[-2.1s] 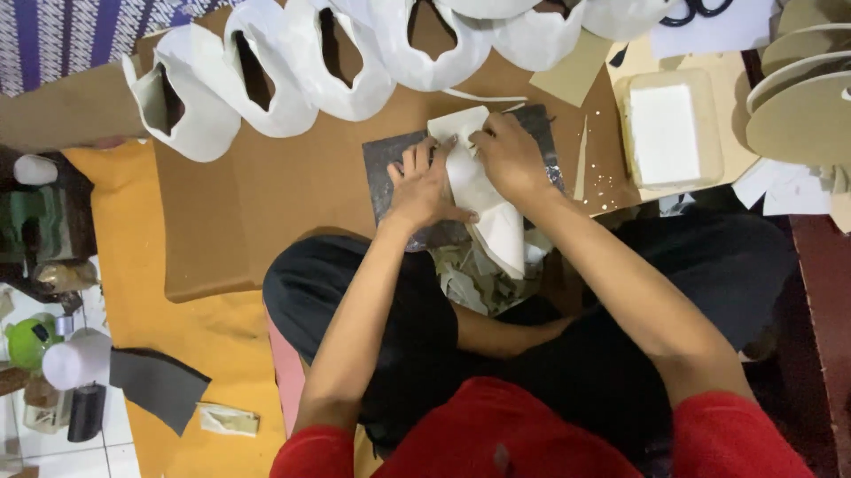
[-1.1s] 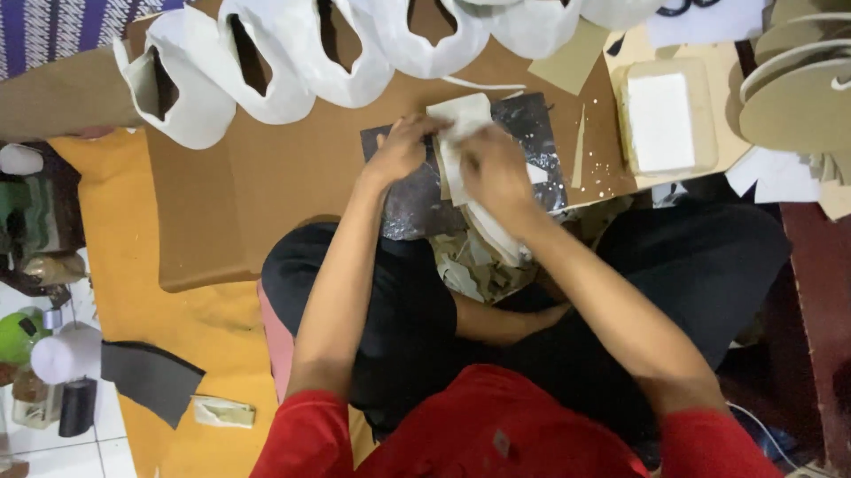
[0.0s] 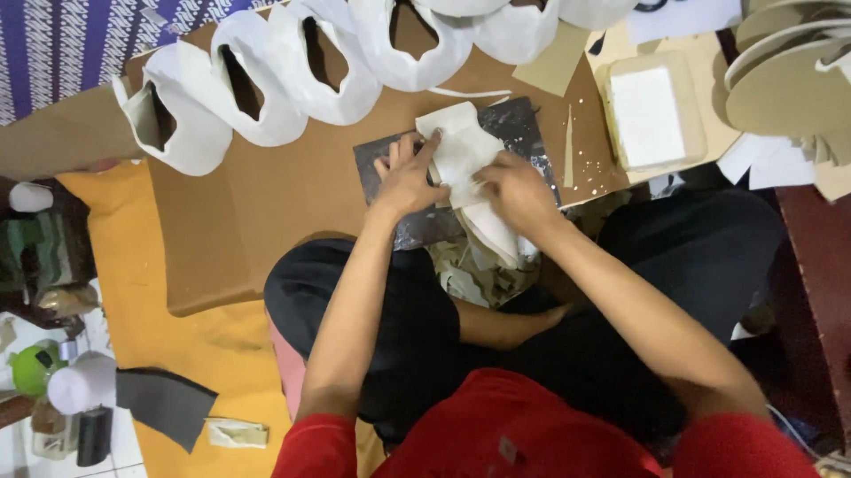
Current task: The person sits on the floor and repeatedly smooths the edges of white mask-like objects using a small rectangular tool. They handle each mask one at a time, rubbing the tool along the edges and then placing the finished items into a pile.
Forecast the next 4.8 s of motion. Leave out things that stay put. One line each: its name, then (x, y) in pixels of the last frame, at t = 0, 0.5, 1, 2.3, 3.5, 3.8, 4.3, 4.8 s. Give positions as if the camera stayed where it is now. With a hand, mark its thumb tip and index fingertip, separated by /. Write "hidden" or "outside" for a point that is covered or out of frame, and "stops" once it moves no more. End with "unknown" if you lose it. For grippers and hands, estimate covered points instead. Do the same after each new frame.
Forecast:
white mask-like shoe upper: (468, 175) (479, 173) (477, 174) (474, 177) (467, 175) (446, 197) (402, 90) (362, 36)
small rectangular cream pad tool: (484, 183) (531, 152) (487, 107) (518, 153) (477, 132) (496, 179) (548, 148) (446, 25)
left hand: (450, 189)/(438, 136) (458, 195)/(439, 134) (459, 208)/(432, 132) (462, 207)/(431, 129) (384, 117)/(410, 148) (357, 114)/(441, 133) (374, 130)/(390, 92) (299, 55)/(297, 33)
right hand: (482, 187)/(474, 185) (533, 167)/(522, 161) (490, 116)/(489, 114) (523, 163)/(511, 153) (472, 144)/(470, 130) (496, 187)/(476, 178) (554, 172)/(541, 152) (430, 34)/(427, 1)

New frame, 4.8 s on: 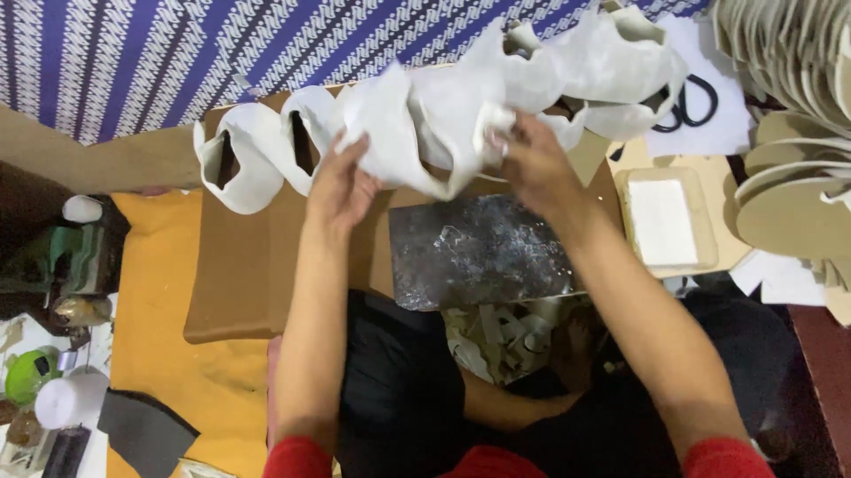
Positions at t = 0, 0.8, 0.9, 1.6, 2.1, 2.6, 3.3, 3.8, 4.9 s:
white mask-like shoe upper: (419, 126) (432, 79) (432, 83) (409, 101) stops
white mask-like shoe upper: hidden outside outside outside outside (708, 134) (483, 248) (497, 231) (478, 234)
small rectangular cream pad tool: (493, 130) (535, 183) (542, 205) (678, 195) (691, 193) (721, 206) (526, 260) (518, 290) (525, 274)
left hand: (366, 136)/(366, 118) (451, 89)/(429, 70) (463, 98)/(430, 74) (802, 88)/(800, 45) outside unknown
right hand: (479, 135)/(480, 110) (532, 182)/(533, 170) (544, 201)/(547, 183) (676, 192)/(677, 193) (688, 188)/(686, 192) (727, 199)/(709, 193) (523, 263)/(527, 248) (516, 292)/(515, 285) (524, 279)/(523, 264)

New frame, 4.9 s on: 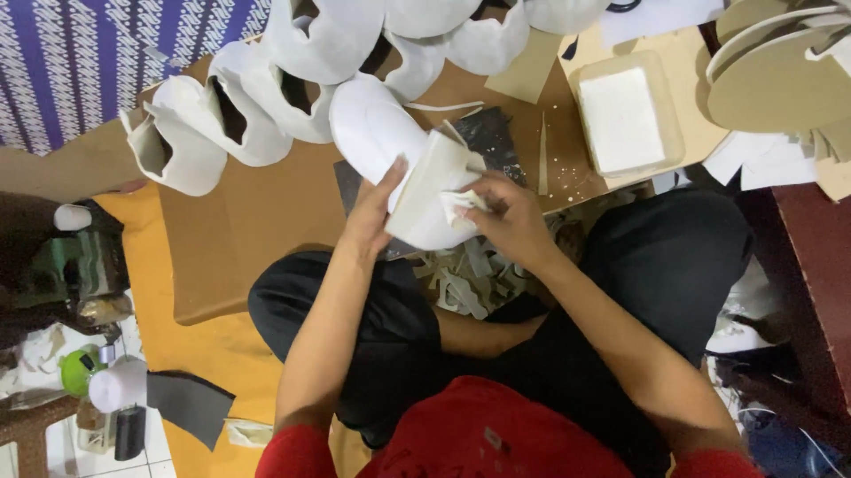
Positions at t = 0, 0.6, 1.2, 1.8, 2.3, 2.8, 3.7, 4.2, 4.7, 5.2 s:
white mask-like shoe upper: (415, 173) (428, 176) (432, 170) (434, 168) (437, 168) (432, 175) (428, 173) (424, 168) (430, 175) (433, 177)
small rectangular cream pad tool: (461, 207) (469, 194) (474, 212) (551, 159) (609, 91) (597, 119) (433, 147) (432, 190) (467, 170) (479, 170)
left hand: (407, 154)/(399, 146) (402, 140)/(406, 152) (429, 150)/(404, 117) (466, 197)/(469, 159) (484, 205)/(467, 157) (454, 225)/(420, 191) (449, 238)/(406, 207) stops
right hand: (461, 213)/(459, 197) (471, 194)/(476, 179) (482, 207)/(477, 189) (553, 160)/(565, 137) (618, 93)/(630, 95) (598, 126)/(601, 114) (421, 156)/(425, 155) (428, 183)/(440, 187) (459, 179)/(458, 179) (475, 182)/(472, 178)

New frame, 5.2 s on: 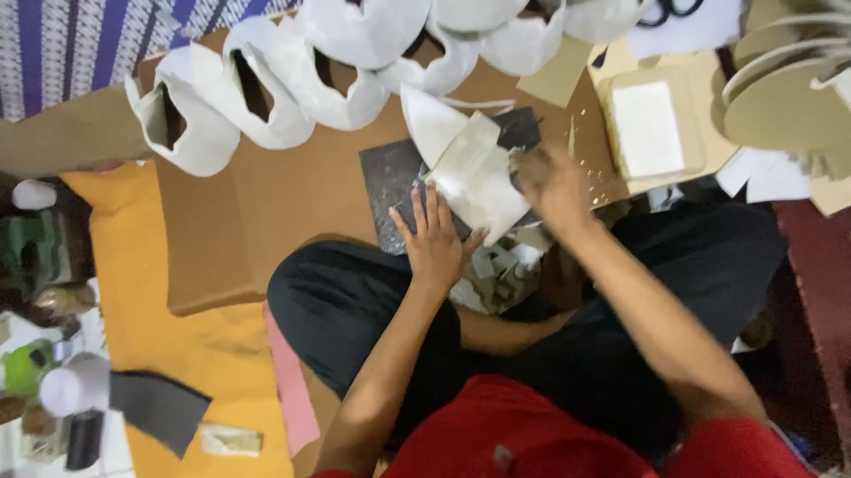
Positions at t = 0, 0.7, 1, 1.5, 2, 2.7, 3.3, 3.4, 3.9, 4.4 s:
small rectangular cream pad tool: (516, 162) (499, 107) (507, 80) (467, 189) (413, 198) (488, 227) (537, 179) (510, 199) (476, 206) (512, 152)
left hand: (486, 229)/(439, 191) (487, 231)/(440, 192) (484, 228)/(439, 192) (478, 132)/(480, 145) (474, 110)/(475, 116) (472, 191)/(481, 163) (474, 238)/(484, 163) (474, 237)/(483, 164) (471, 238)/(479, 164) (474, 238)/(477, 167)
right hand: (511, 174)/(508, 170) (494, 113)/(494, 108) (514, 89)/(503, 81) (461, 199)/(459, 194) (425, 204)/(417, 203) (478, 240)/(473, 236) (537, 196)/(530, 190) (520, 209)/(517, 209) (483, 207)/(480, 203) (518, 151)/(511, 140)

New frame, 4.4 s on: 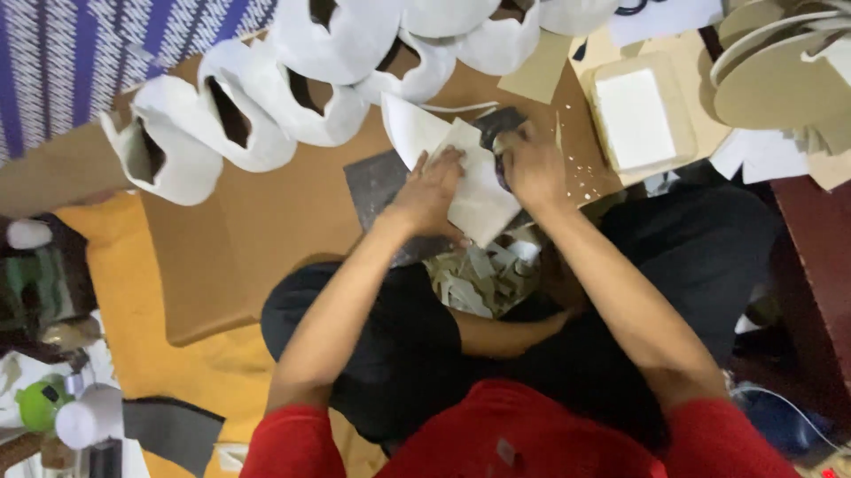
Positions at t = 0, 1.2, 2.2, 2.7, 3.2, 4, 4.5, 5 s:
white mask-like shoe upper: (457, 170) (461, 162) (462, 162) (456, 162) (444, 166) (465, 195) (452, 202) (448, 195)
small rectangular cream pad tool: (500, 149) (481, 241) (497, 130) (526, 209) (507, 232) (489, 251) (490, 232) (487, 235)
left hand: (468, 241)/(465, 169) (465, 233)/(465, 171) (462, 218)/(465, 167) (476, 222)/(448, 219) (451, 210)/(449, 216) (430, 216)/(445, 213) (432, 218)/(448, 208) (426, 203)/(440, 194)
right hand: (506, 147)/(497, 137) (490, 249)/(476, 244) (501, 144)/(497, 133) (527, 202)/(517, 187) (510, 229)/(496, 215) (501, 240)/(498, 243) (503, 224)/(494, 224) (504, 222)/(490, 223)

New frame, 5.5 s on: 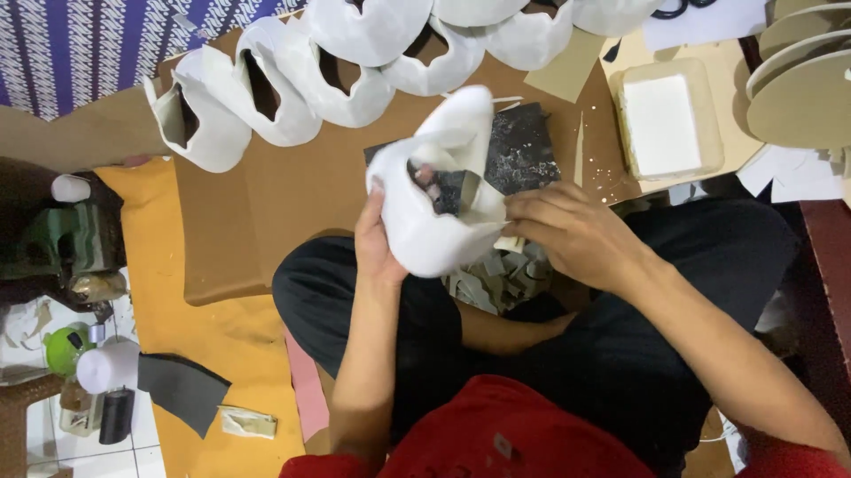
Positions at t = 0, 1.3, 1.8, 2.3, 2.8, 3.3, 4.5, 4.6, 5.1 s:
white mask-like shoe upper: (436, 197) (452, 177) (465, 198) (463, 181) (453, 190) (462, 186) (460, 202) (458, 204) (474, 213)
small rectangular cream pad tool: (509, 242) (513, 145) (526, 161) (460, 241) (505, 171) (477, 232) (516, 187) (520, 184) (564, 175)
left hand: (392, 179)/(414, 165) (405, 180)/(439, 147) (415, 198)/(452, 166) (418, 193)/(462, 161) (415, 199)/(457, 163) (403, 184)/(449, 151) (402, 190)/(449, 159) (397, 189)/(446, 158) (407, 195)/(458, 166)
right hand: (524, 224)/(512, 227) (540, 159)/(511, 145) (561, 160)/(542, 157) (478, 242)/(462, 235) (517, 181)/(510, 178) (485, 235)/(477, 234) (517, 235)/(506, 229) (531, 213)/(522, 212) (577, 178)/(562, 168)

